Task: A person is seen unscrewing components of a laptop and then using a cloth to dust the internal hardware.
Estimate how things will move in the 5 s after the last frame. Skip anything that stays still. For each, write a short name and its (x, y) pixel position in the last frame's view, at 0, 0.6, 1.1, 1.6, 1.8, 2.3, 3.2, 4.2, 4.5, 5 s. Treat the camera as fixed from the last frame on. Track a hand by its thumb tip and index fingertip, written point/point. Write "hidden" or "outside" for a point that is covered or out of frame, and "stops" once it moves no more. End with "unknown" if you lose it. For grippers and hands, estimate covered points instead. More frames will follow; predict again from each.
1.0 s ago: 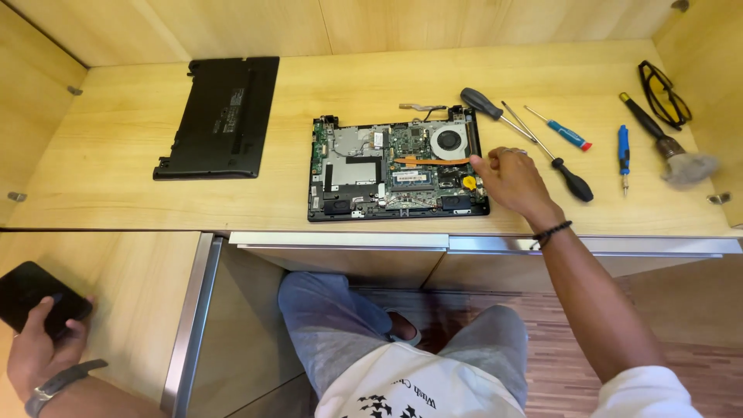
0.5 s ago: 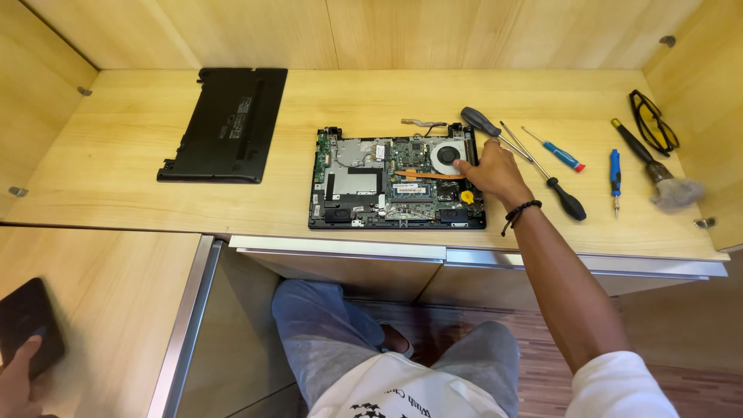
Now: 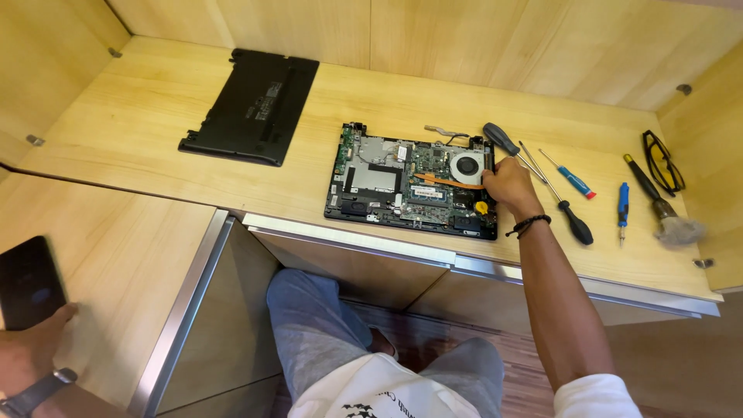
black smartphone: (29, 284) (65, 291) stops
laptop with exposed motherboard: (413, 183) (419, 183) (425, 147) (424, 81) (419, 102) (393, 136) (430, 129) (450, 279) (429, 308) (402, 293)
left hand: (55, 294)/(21, 332) (356, 172)/(341, 174) (346, 123)/(345, 136) (314, 67)/(326, 69) (288, 102)/(302, 76) (291, 111)/(320, 110) (377, 104)/(393, 120) (345, 208)/(334, 197) (322, 317)/(329, 232) (315, 327)/(311, 252)
right hand: (487, 173)/(490, 181) (484, 177)/(506, 174) (507, 145)/(518, 140) (540, 76)/(553, 73) (519, 100)/(538, 88) (488, 170)/(507, 160) (491, 74)/(501, 32) (600, 311)/(599, 279) (534, 299)/(532, 266) (494, 279)/(489, 258)

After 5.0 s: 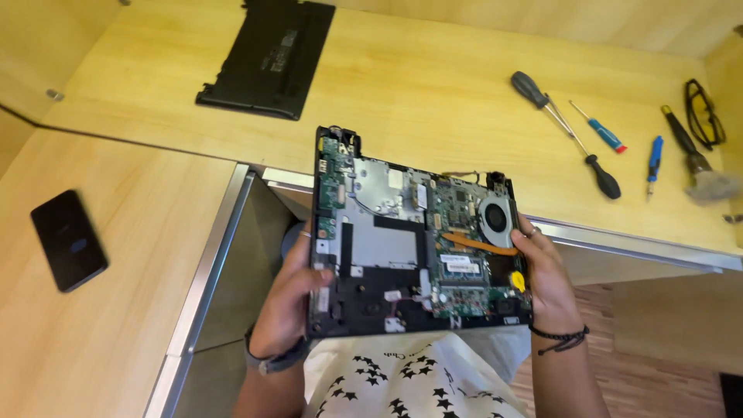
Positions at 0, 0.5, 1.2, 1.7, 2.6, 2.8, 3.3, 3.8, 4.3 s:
laptop with exposed motherboard: (420, 244) (431, 178) (433, 167) (446, 190) (447, 194) (447, 191) (446, 188) (456, 180) (450, 179)
dusting brush with black handle: (697, 161) (700, 158) (458, 196) (470, 223) (465, 188) (482, 177) (510, 255) (530, 243) (649, 197)
left hand: (340, 271)/(332, 203) (356, 175)/(357, 161) (350, 167)/(347, 157) (372, 215)/(364, 200) (368, 223)/(377, 210) (364, 217)/(389, 211) (399, 210)/(402, 206) (391, 200)/(409, 196) (380, 196)/(393, 191)
right hand: (513, 232)/(508, 212) (681, 165)/(717, 153) (434, 202)/(448, 191) (451, 217)/(464, 218) (456, 195)/(452, 186) (473, 184)/(472, 176) (480, 246)/(485, 242) (510, 233)/(512, 230) (628, 194)/(647, 184)

